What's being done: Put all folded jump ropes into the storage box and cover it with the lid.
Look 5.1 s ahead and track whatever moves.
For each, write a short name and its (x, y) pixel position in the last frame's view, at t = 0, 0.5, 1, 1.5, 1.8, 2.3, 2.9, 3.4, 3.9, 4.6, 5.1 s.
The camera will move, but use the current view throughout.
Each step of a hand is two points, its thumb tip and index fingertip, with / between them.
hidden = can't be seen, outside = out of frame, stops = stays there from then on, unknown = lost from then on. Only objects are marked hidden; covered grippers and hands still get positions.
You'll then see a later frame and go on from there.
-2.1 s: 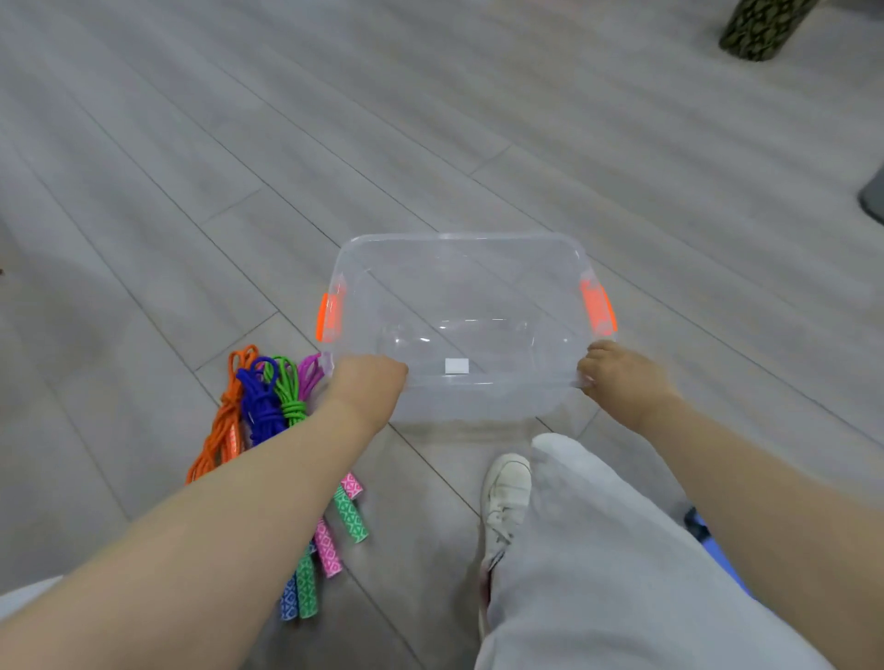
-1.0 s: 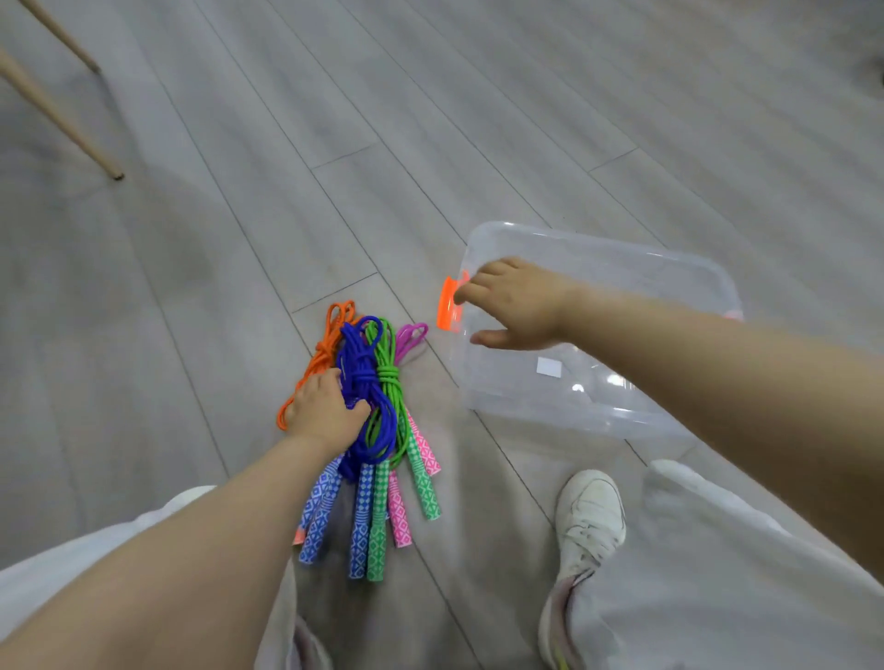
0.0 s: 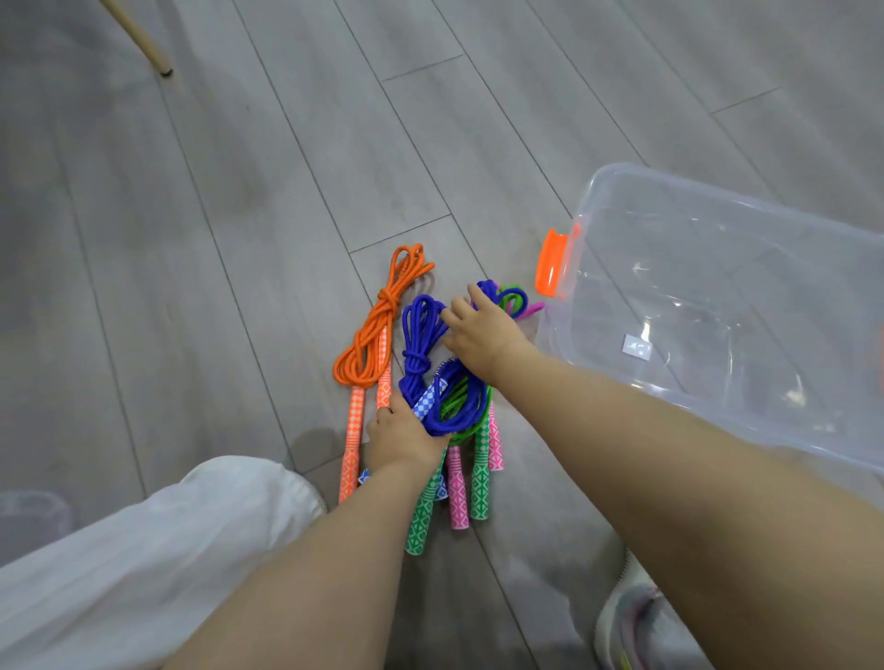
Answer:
blue jump rope: (449, 390) (480, 350) (768, 340) (798, 378) (733, 386) (683, 396) (729, 411) stops
green jump rope: (467, 414) (467, 414) (467, 414) (467, 414) (467, 414) (467, 414) (467, 414) (467, 414) (462, 399) (463, 397) (495, 359)
left hand: (452, 430)/(398, 396) (452, 403)/(440, 386) (609, 338)/(576, 323) (679, 333)/(676, 322) (636, 358)/(642, 353) (610, 371)/(615, 370) (630, 306)/(638, 299) (480, 277)/(484, 249) (466, 425)/(437, 401) (439, 435)/(421, 428) (456, 403)/(460, 361)
right hand: (460, 345)/(452, 328) (508, 288)/(493, 284) (794, 317)/(786, 280) (821, 389)/(810, 369) (765, 401)/(746, 397) (737, 415)/(712, 404) (722, 340)/(705, 316) (552, 256)/(524, 222) (461, 350)/(452, 344) (468, 354)/(462, 348) (525, 285)/(480, 247)

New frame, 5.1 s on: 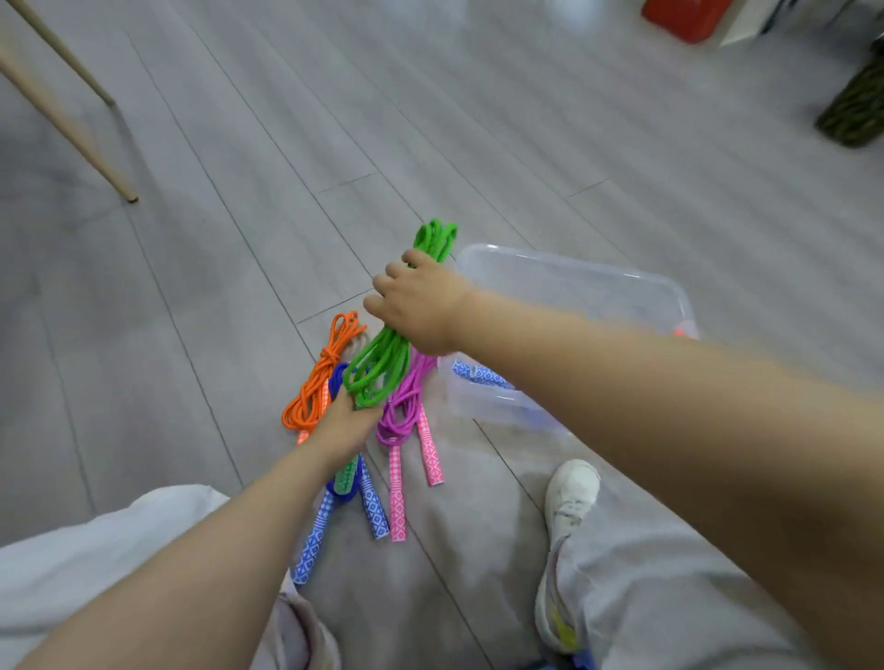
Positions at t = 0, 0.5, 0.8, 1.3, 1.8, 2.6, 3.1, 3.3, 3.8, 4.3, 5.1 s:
green jump rope: (384, 356) (523, 300) (575, 293) (602, 297) (567, 331) (548, 367) (547, 390) (547, 388) stops
left hand: (377, 410)/(379, 381) (514, 354)/(491, 323) (557, 354)/(537, 318) (588, 366)/(581, 356) (523, 334)/(512, 326) (511, 365)/(514, 354) (505, 382)/(512, 379) (499, 381)/(501, 377) (501, 321)/(513, 308) (360, 401)/(355, 391) (401, 447)/(384, 432)
right hand: (403, 313)/(373, 294) (582, 268)/(564, 234) (636, 269)/(623, 247) (661, 278)/(644, 260) (606, 347)/(605, 332) (596, 378)/(581, 368) (599, 406)/(574, 400) (598, 407)/(571, 399) (566, 343)/(546, 334) (416, 351)/(394, 341) (419, 448)/(402, 442)

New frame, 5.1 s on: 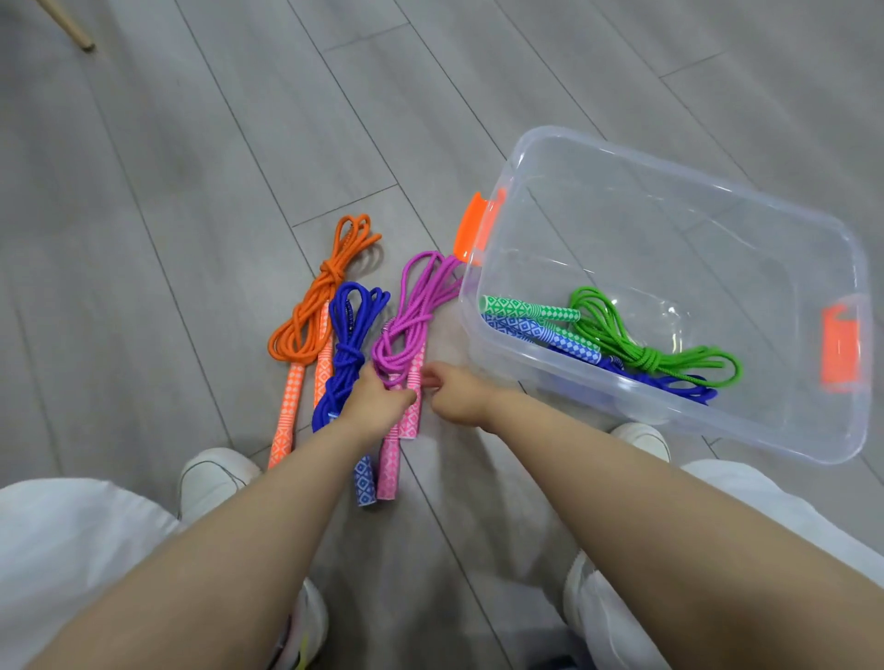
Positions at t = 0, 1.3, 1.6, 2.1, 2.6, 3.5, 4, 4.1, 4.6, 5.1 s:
pink jump rope: (406, 352) (323, 351) (349, 320) (643, 229) (682, 253) (626, 295) (630, 284) (635, 280) (573, 271) (573, 271)
left hand: (416, 396)/(396, 372) (273, 384)/(302, 350) (253, 345)/(290, 294) (493, 239)/(470, 218) (596, 267)/(585, 243) (536, 294)/(555, 262) (555, 303)/(578, 273) (560, 293)/(581, 262) (433, 195)/(451, 149) (301, 344)/(299, 347)
right hand: (439, 401)/(417, 390) (365, 379)/(371, 339) (354, 361)/(345, 346) (631, 258)/(616, 255) (694, 280)/(683, 269) (643, 318)/(648, 304) (645, 326)/(651, 316) (644, 303)/(654, 293) (525, 181)/(494, 150) (351, 331)/(332, 310)

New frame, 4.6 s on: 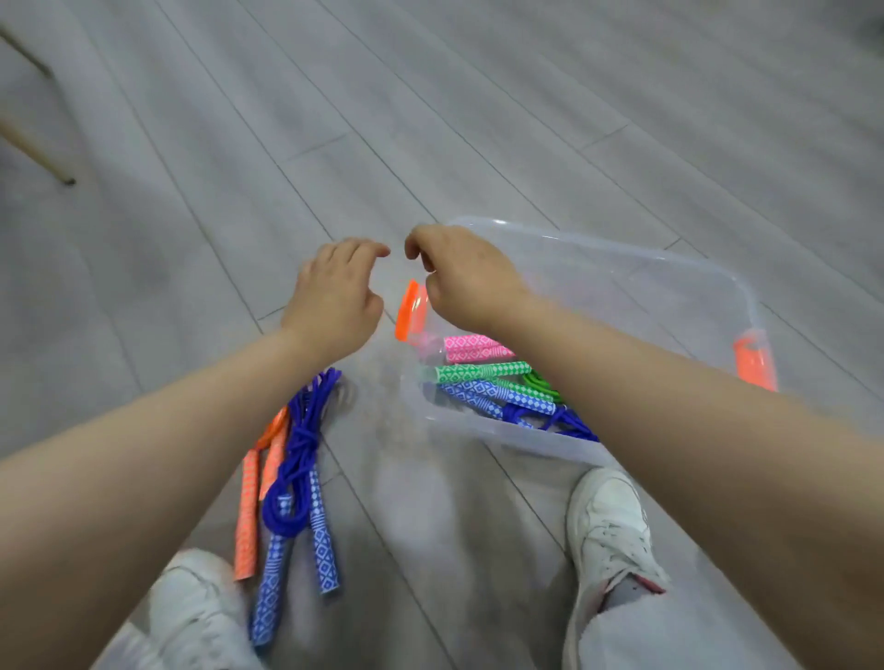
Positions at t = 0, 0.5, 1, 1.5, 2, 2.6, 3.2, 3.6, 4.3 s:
blue jump rope: (296, 483) (296, 483) (339, 479) (333, 460) (312, 396) (451, 300) (563, 332) (554, 342) (547, 338)
left hand: (367, 293)/(380, 251) (265, 435)/(264, 438) (343, 506)/(303, 468) (348, 510)/(338, 487) (334, 467)/(342, 458) (410, 341)/(393, 303) (513, 339)/(517, 304) (485, 350)/(497, 308) (497, 340)/(504, 294)
right hand: (443, 273)/(414, 250) (311, 418)/(292, 399) (335, 440)/(329, 428) (333, 415)/(320, 396) (310, 337)/(298, 332) (499, 282)/(503, 256) (613, 337)/(618, 314) (615, 360)/(600, 339) (603, 343)/(583, 316)

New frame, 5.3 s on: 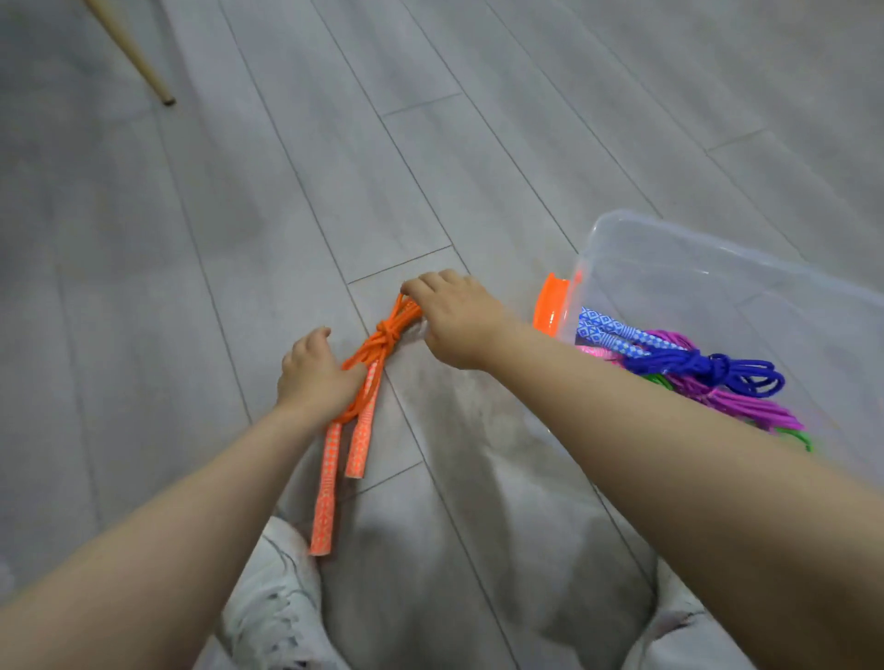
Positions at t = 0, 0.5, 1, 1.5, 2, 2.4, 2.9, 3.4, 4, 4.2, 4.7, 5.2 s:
orange jump rope: (366, 373) (359, 383) (402, 389) (394, 312) (634, 284) (734, 332) (663, 414) (649, 423) (649, 420) (651, 417) (650, 406) (650, 406)
left hand: (361, 362)/(321, 332) (376, 427)/(321, 378) (368, 431)/(360, 378) (351, 373)/(332, 294) (590, 321)/(604, 220) (694, 352)/(678, 309) (645, 437)/(640, 374) (636, 452)/(646, 382) (603, 439)/(588, 420) (623, 437)/(602, 420) (655, 341)/(682, 296) (185, 267)/(221, 163)
right hand: (431, 323)/(408, 287) (385, 351)/(366, 325) (433, 361)/(427, 353) (463, 287)/(439, 270) (758, 311)/(746, 273) (883, 388)/(865, 356) (771, 447)/(762, 426) (764, 459)/(747, 432) (765, 483)/(767, 481) (758, 488)/(771, 492) (832, 384)/(793, 320) (388, 277)/(346, 171)

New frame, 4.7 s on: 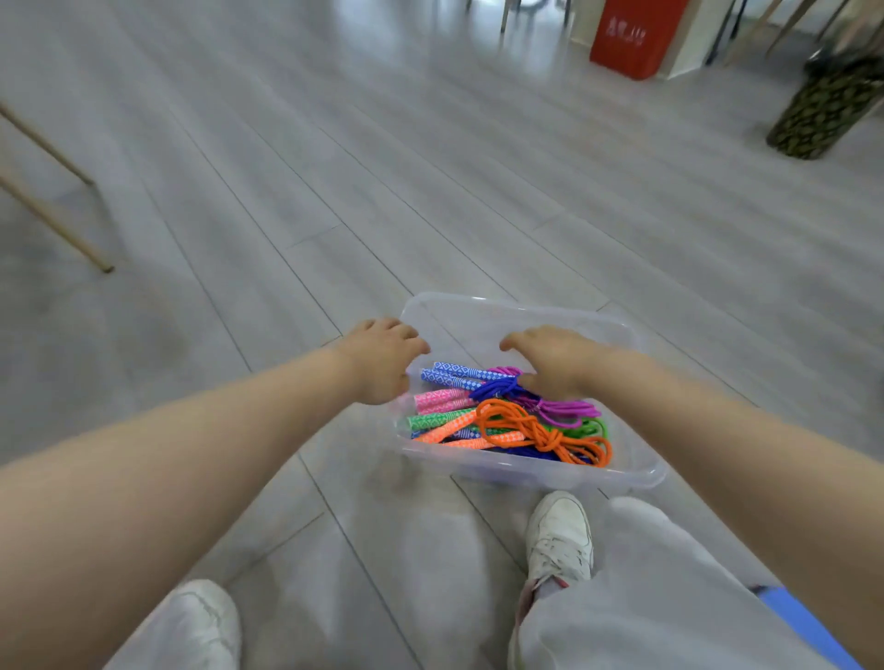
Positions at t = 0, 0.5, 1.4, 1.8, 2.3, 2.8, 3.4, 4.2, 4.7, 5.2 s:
clear lid with orange handle: hidden hidden outside outside outside outside (81, 371) (549, 287) (547, 340) (517, 350)
left hand: (410, 370)/(430, 341) (98, 378)/(120, 322) outside outside outside outside (139, 372)/(162, 318) (353, 260)/(331, 249) (390, 297)/(368, 285) (389, 355)/(378, 340)
right hand: (519, 374)/(502, 342) (202, 362)/(182, 316) outside outside outside (60, 468)/(46, 439) (343, 297)/(325, 289) (717, 256)/(713, 225) (674, 313)/(694, 295) (624, 415)/(632, 382)

